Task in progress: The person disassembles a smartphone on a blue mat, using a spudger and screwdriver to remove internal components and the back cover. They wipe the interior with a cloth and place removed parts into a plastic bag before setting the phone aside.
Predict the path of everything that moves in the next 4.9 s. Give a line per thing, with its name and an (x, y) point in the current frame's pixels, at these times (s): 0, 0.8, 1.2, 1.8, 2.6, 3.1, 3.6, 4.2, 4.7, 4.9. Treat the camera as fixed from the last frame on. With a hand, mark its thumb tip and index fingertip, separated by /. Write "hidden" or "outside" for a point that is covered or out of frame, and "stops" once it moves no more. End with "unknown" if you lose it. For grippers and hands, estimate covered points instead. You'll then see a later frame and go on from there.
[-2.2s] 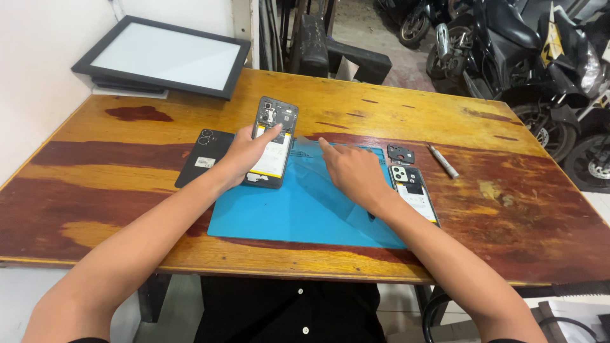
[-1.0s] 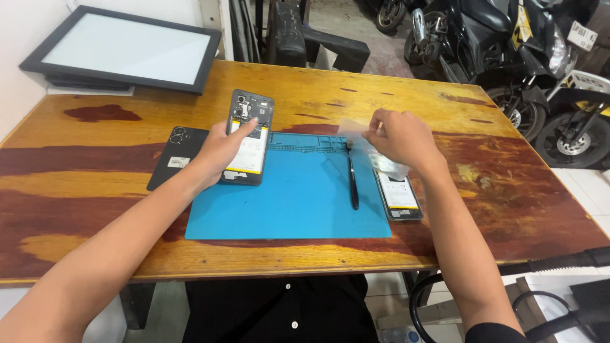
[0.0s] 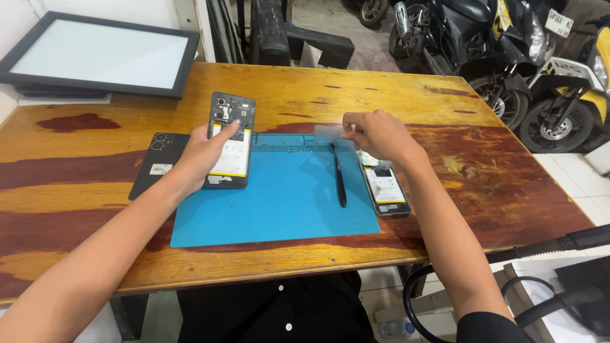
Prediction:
opened black smartphone with exposed battery: (230, 141) (230, 141) (229, 140) (229, 139) (228, 140) (227, 140) (226, 137) (182, 118) (191, 133) (177, 170)
clear plastic bag: (347, 148) (341, 150) (340, 153) (343, 160) (323, 173) (317, 172) (318, 158) (269, 181) (292, 168) (296, 168)
left hand: (236, 124)/(240, 132) (237, 124)/(240, 132) (236, 124)/(240, 132) (235, 123)/(239, 132) (234, 124)/(239, 132) (234, 124)/(237, 132) (230, 120)/(236, 128) (180, 94)/(189, 98) (204, 117)/(207, 127) (201, 170)/(187, 174)
right hand: (343, 134)/(351, 133) (340, 133)/(345, 130) (338, 134)/(340, 133) (342, 148)/(330, 122) (316, 152)/(313, 124) (310, 154)/(302, 126) (317, 143)/(307, 109) (252, 163)/(250, 142) (279, 148)/(277, 130) (281, 150)/(281, 132)

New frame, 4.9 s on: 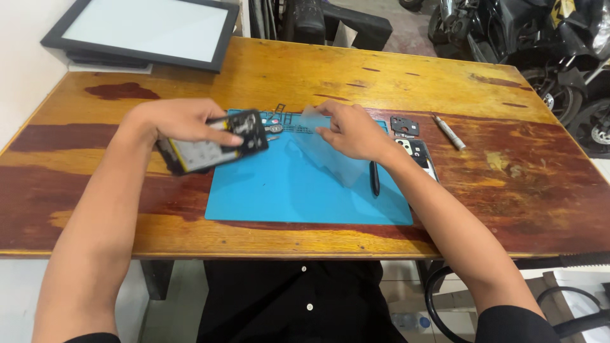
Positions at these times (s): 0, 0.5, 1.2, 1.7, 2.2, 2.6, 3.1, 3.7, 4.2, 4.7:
opened black smartphone with exposed battery: (213, 142) (207, 134) (214, 132) (228, 134) (225, 135) (207, 131) (215, 135) stops
clear plastic bag: (331, 151) (297, 160) (305, 150) (309, 146) (309, 149) (293, 152) (313, 153) (306, 149) (316, 150) (306, 148)
left hand: (237, 145)/(222, 147) (228, 130)/(220, 136) (234, 128)/(228, 137) (246, 130)/(240, 138) (241, 130)/(239, 139) (227, 123)/(224, 133) (236, 127)/(233, 136) stops
right hand: (318, 131)/(319, 112) (289, 139)/(282, 122) (298, 131)/(296, 113) (301, 126)/(298, 106) (299, 129)/(294, 108) (285, 135)/(280, 117) (306, 134)/(304, 117) (297, 130)/(295, 116) (310, 130)/(307, 117) (299, 128)/(297, 113)

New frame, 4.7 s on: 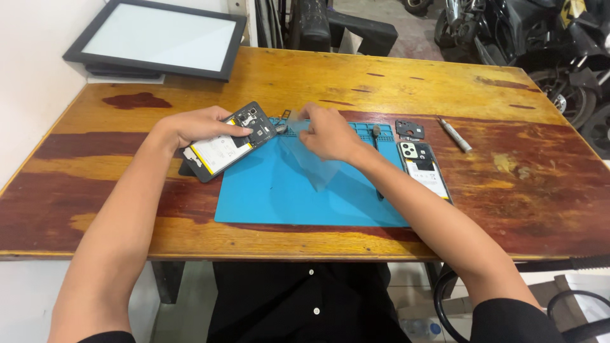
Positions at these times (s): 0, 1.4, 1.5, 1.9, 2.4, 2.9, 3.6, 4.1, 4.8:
clear plastic bag: (313, 152) (337, 153) (340, 153) (350, 149) (355, 147) (353, 133) (333, 137) (328, 139) (321, 139)
right hand: (305, 134)/(303, 119) (336, 133)/(334, 119) (337, 132)/(335, 116) (346, 129)/(338, 111) (342, 130)/(340, 111) (351, 122)/(344, 107) (327, 132)/(323, 122) (344, 137)/(334, 134) (342, 136)/(332, 129)

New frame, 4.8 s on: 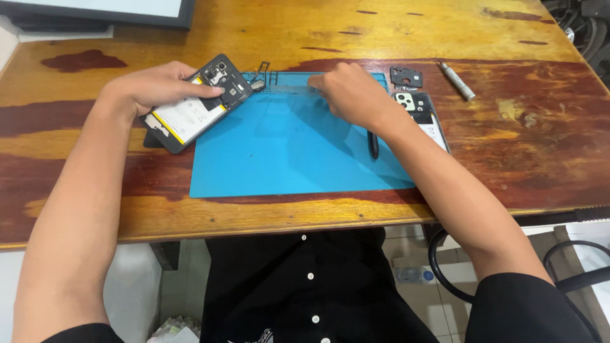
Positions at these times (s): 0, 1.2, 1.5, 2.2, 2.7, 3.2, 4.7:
opened black smartphone with exposed battery: (196, 104) (198, 105) (197, 104) (197, 107) (199, 108) (199, 104) (252, 90)
clear plastic bag: (297, 100) (363, 46) (378, 65) (392, 80) stops
left hand: (218, 94)/(216, 104) (220, 95)/(218, 105) (218, 94)/(216, 104) (220, 97)/(217, 107) (221, 96)/(218, 107) (220, 94)/(216, 104) (256, 51)/(255, 59)
right hand: (329, 94)/(317, 87) (378, 34)/(383, 14) (379, 56)/(387, 34) (323, 81)/(326, 81) (314, 85)/(315, 85) outside (406, 46)/(417, 60)

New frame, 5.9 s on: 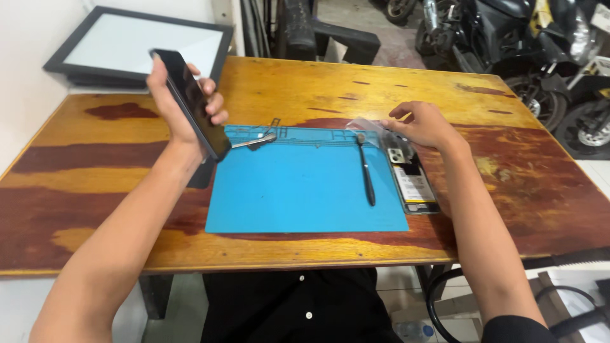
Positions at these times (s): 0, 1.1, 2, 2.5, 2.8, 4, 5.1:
opened black smartphone with exposed battery: (193, 105) (209, 117) (256, 139) (246, 126) (259, 127) (255, 128) (241, 122)
small metal pry pick: hidden (256, 108) (268, 120) (260, 148) (268, 150) (268, 167) (264, 169)
left hand: (150, 60)/(194, 75) (186, 64)/(219, 92) (245, 93)/(259, 113) (226, 84)/(249, 119) (241, 94)/(263, 123) (242, 100)/(262, 124) (220, 93)/(245, 117)
right hand: (383, 124)/(393, 117) (271, 118)/(270, 112) (275, 128)/(269, 137) (254, 191)/(272, 166) (255, 189)/(274, 161) (250, 182)/(284, 190) (251, 182)/(277, 181)

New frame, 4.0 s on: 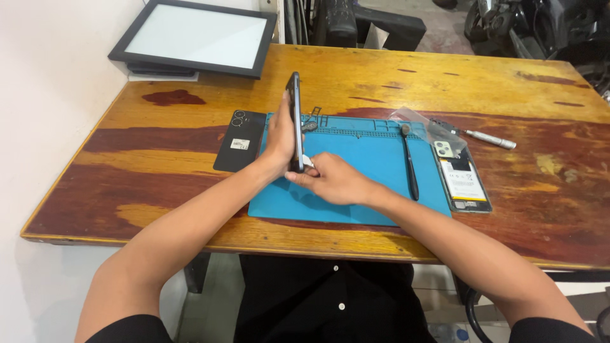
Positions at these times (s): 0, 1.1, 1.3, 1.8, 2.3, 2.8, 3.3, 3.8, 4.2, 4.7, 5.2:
opened black smartphone with exposed battery: (296, 122) (284, 115) (284, 114) (281, 114) (285, 118) (295, 104) (328, 154) (327, 166) (342, 181) stops
left hand: (283, 94)/(301, 118) (263, 87)/(285, 111) (261, 85)/(283, 110) (257, 90)/(276, 119) (260, 91)/(280, 119) (283, 92)/(277, 94) (319, 135)/(317, 138) (318, 152)/(296, 151) (386, 176)/(375, 161) (415, 167)/(409, 123) (400, 245)/(412, 173)
right hand: (289, 176)/(322, 185) (290, 175)/(314, 176) (289, 174)/(314, 172) (287, 174)/(317, 167) (283, 174)/(301, 166) (337, 156)/(356, 132) (350, 142)/(357, 140) (349, 138)/(355, 136) (358, 155)/(351, 141) (356, 145)/(346, 124) (349, 141)/(351, 130)

